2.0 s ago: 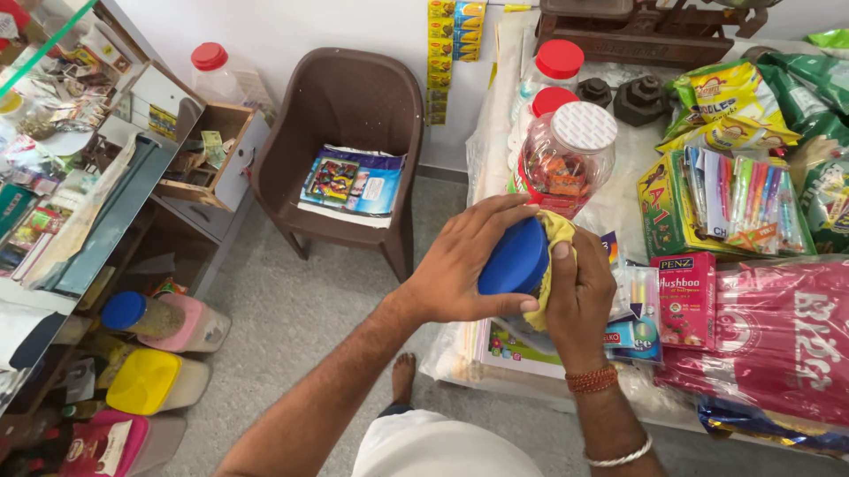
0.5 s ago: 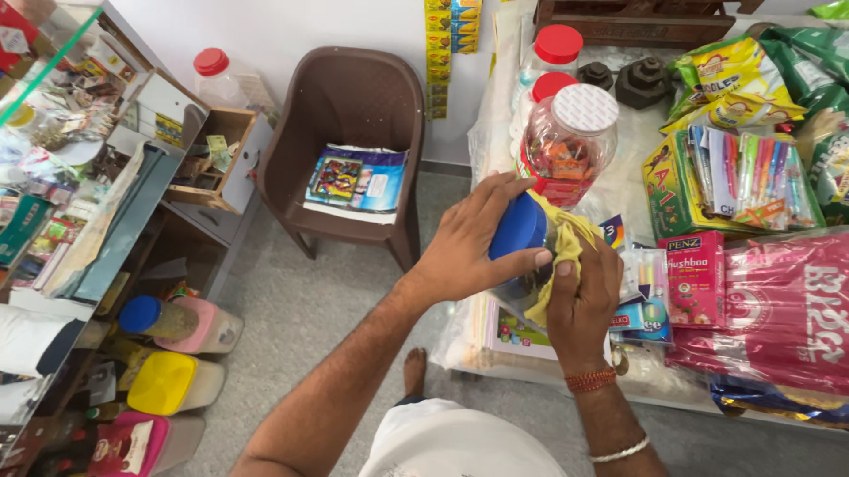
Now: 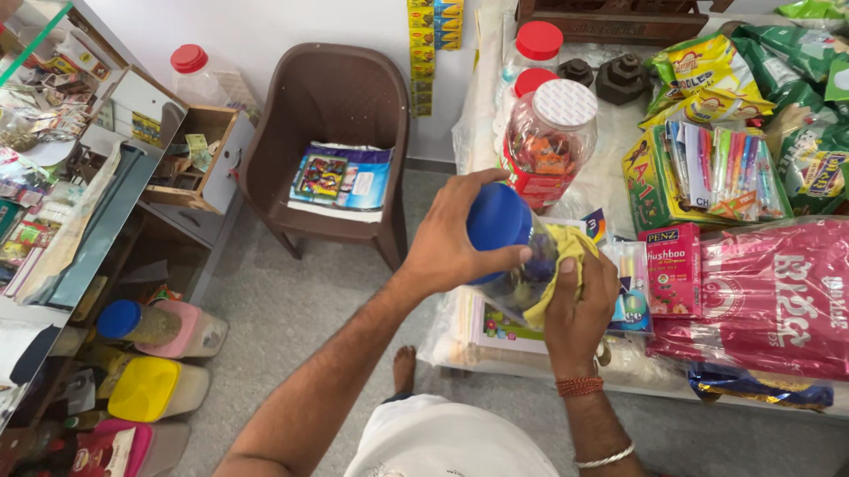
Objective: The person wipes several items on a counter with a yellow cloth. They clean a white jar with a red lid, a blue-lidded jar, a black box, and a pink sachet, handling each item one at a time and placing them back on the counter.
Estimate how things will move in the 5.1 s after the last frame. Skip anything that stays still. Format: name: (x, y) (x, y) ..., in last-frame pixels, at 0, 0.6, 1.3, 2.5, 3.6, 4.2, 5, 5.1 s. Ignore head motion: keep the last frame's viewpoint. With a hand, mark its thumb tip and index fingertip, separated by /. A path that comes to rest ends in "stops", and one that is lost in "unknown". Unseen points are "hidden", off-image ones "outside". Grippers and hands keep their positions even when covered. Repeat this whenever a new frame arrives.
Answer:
clear jar with blue lid: (517, 252) (529, 261) (501, 246) (486, 241) (513, 266) (514, 263) (559, 236) (554, 238)
yellow cloth: (565, 258) (551, 238) (562, 277) (534, 241) (532, 242) (583, 288) (582, 292) (579, 304)
left hand: (524, 258)/(502, 173) (533, 301)/(533, 197) (494, 228)/(457, 177) (486, 275)/(461, 185) (511, 304)/(499, 191) (500, 241)/(474, 172) (550, 252)/(530, 161) (549, 251)/(528, 163)
right hand: (568, 261)/(575, 243) (566, 214)/(544, 210) (536, 297)/(568, 259) (516, 286)/(528, 239) (539, 228)/(533, 204) (591, 274)/(581, 250) (616, 259)/(582, 240) (606, 263)/(581, 249)

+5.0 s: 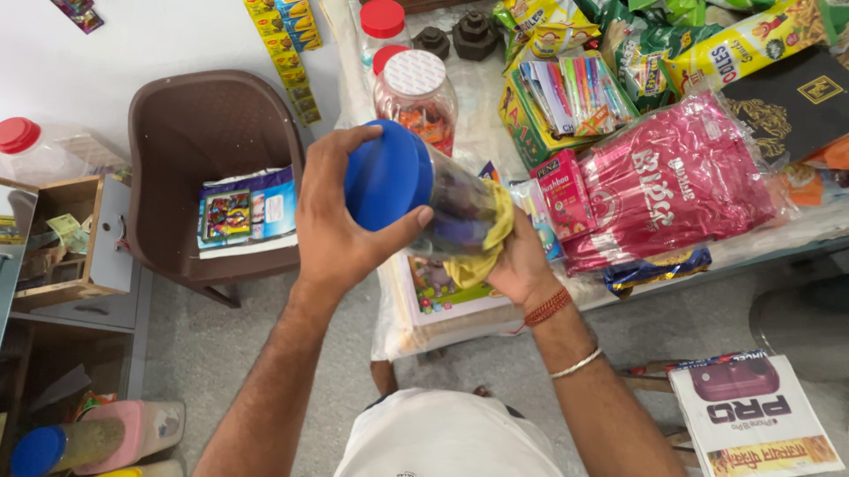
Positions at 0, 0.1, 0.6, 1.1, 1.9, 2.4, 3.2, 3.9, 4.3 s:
clear jar with blue lid: (427, 196) (425, 199) (407, 198) (395, 217) (434, 196) (448, 193) (429, 198) (445, 183) (449, 183)
yellow cloth: (488, 241) (490, 252) (451, 180) (415, 170) (466, 240) (487, 270) (502, 209) (524, 196) (497, 181)
left hand: (426, 213)/(374, 133) (426, 213)/(375, 135) (427, 223)/(357, 137) (402, 256)/(366, 156) (393, 207)/(337, 130) (430, 230)/(383, 122) (418, 227)/(355, 119) (452, 220)/(412, 117) (462, 217)/(416, 111)
right hand: (506, 201)/(472, 194) (500, 208)/(477, 203) (449, 215)/(449, 181) (421, 184)/(406, 154) (498, 200)/(464, 193) (512, 214)/(484, 207) (504, 183)/(458, 186) (519, 207)/(526, 175) (485, 209)/(503, 167)

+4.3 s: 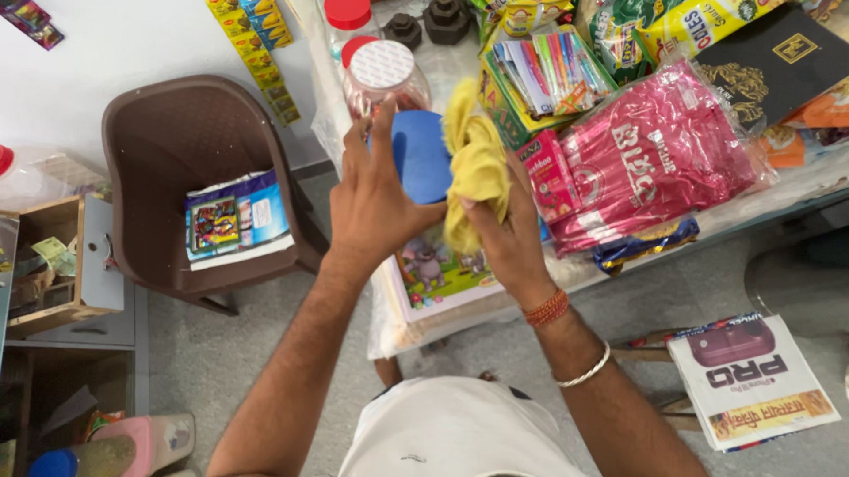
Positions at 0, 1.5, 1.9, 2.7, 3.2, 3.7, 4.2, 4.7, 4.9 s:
clear jar with blue lid: (427, 172) (408, 191) (424, 153) (417, 182) (438, 155) (407, 179) (417, 190) stops
yellow cloth: (475, 166) (408, 148) (373, 232) (481, 124) (356, 165) (411, 146) (347, 152) (467, 154) (439, 163)
left hand: (444, 206)/(385, 100) (439, 209)/(368, 134) (389, 182)/(371, 141) (439, 209)/(368, 129) (429, 204)/(388, 151) (433, 211)/(367, 134) (436, 217)/(382, 154) (442, 214)/(367, 136) (438, 214)/(371, 139)
right hand: (465, 196)/(480, 151) (443, 165)/(410, 100) (389, 234)/(353, 167) (534, 143)/(507, 79) (359, 167)/(343, 135) (421, 163)/(409, 121) (343, 153)/(350, 145) (446, 116)/(457, 111) (439, 189)/(436, 141)

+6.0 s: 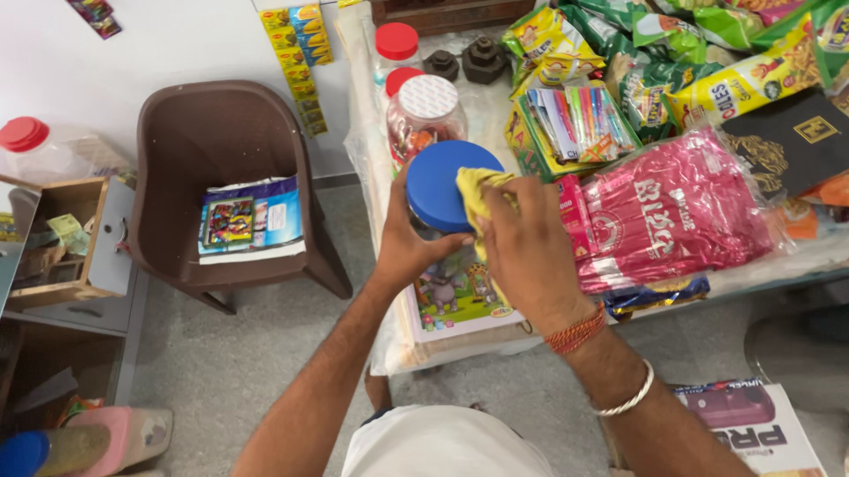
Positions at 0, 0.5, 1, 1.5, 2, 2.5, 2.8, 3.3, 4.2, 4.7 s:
clear jar with blue lid: (455, 212) (483, 206) stops
yellow cloth: (483, 199) (586, 312) (765, 334) outside (810, 213) outside outside outside (670, 74) (648, 14)
black box with gold print: (788, 146) (788, 146) (788, 146) (788, 146) (795, 160) outside outside (681, 83) outside outside
left hand: (469, 243)/(416, 163) (508, 264)/(491, 221) (749, 343)/(758, 296) outside (763, 156)/(744, 127) outside (797, 124)/(763, 51) (609, 132)/(615, 78) outside/(672, 21) outside/(647, 9)
right hand: (484, 226)/(486, 193) (600, 289)/(606, 270) (819, 338)/(792, 306) outside (831, 215)/(842, 211) outside outside (688, 41)/outside (699, 108)/(683, 73) (660, 52)/outside

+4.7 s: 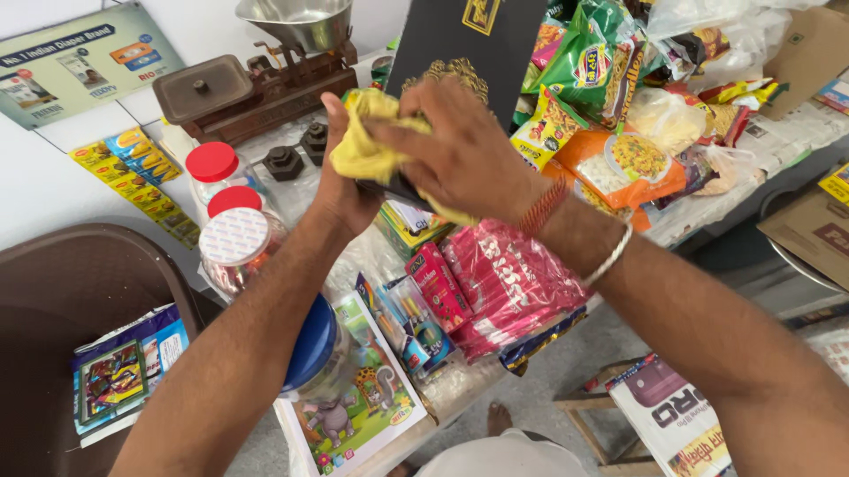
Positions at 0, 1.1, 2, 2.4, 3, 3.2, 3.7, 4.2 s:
yellow cloth: (371, 138) hidden (432, 33) (404, 106) (437, 195) (452, 183) (432, 184) (397, 152)
black box with gold print: (458, 73) (456, 107) (440, 86) (450, 45) (437, 163) (419, 183) (397, 171) (391, 110)
left hand: (327, 104)/(396, 108) (396, 157)/(408, 114) (391, 152)/(393, 100) (415, 160)/(370, 92) (422, 205)/(379, 126) (412, 219)/(374, 146) (392, 186)/(359, 152) (378, 153)/(341, 120)

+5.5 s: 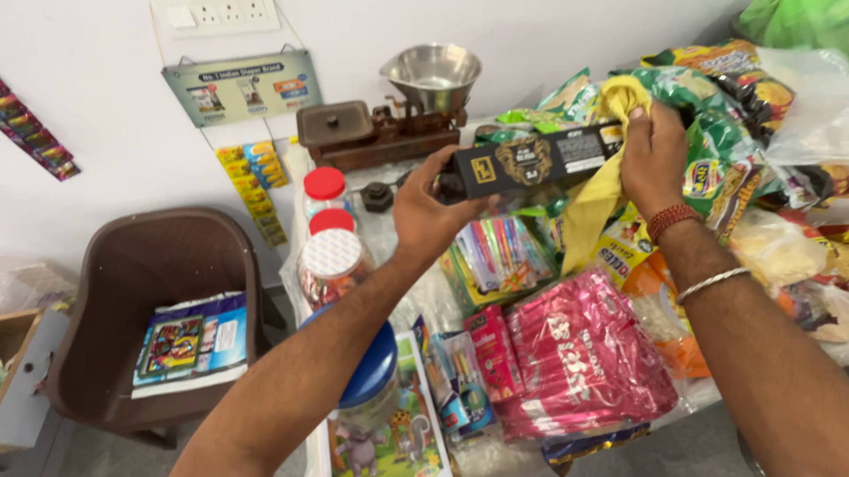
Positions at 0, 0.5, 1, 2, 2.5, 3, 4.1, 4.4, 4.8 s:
yellow cloth: (608, 159) (649, 179) (638, 176) (542, 215) (514, 225) (531, 216) (551, 223) (532, 182) (555, 225)
black box with gold print: (533, 162) (557, 171) (538, 170) (508, 200) (494, 206) (497, 204) (499, 174) (500, 175) (506, 173)
left hand: (492, 201)/(467, 152) (483, 201)/(463, 153) (469, 201)/(447, 168) (506, 242)/(483, 194) (505, 239)/(483, 194) (501, 235)/(481, 190) (484, 204)/(464, 159) (492, 214)/(474, 166) (487, 193)/(461, 154)
right hand: (640, 114)/(637, 121) (676, 134)/(652, 131) (632, 142)/(636, 104) (549, 165)/(555, 157) (508, 172)/(509, 154) (520, 179)/(524, 152) (577, 157)/(570, 176) (574, 122)/(550, 114) (587, 164)/(585, 190)

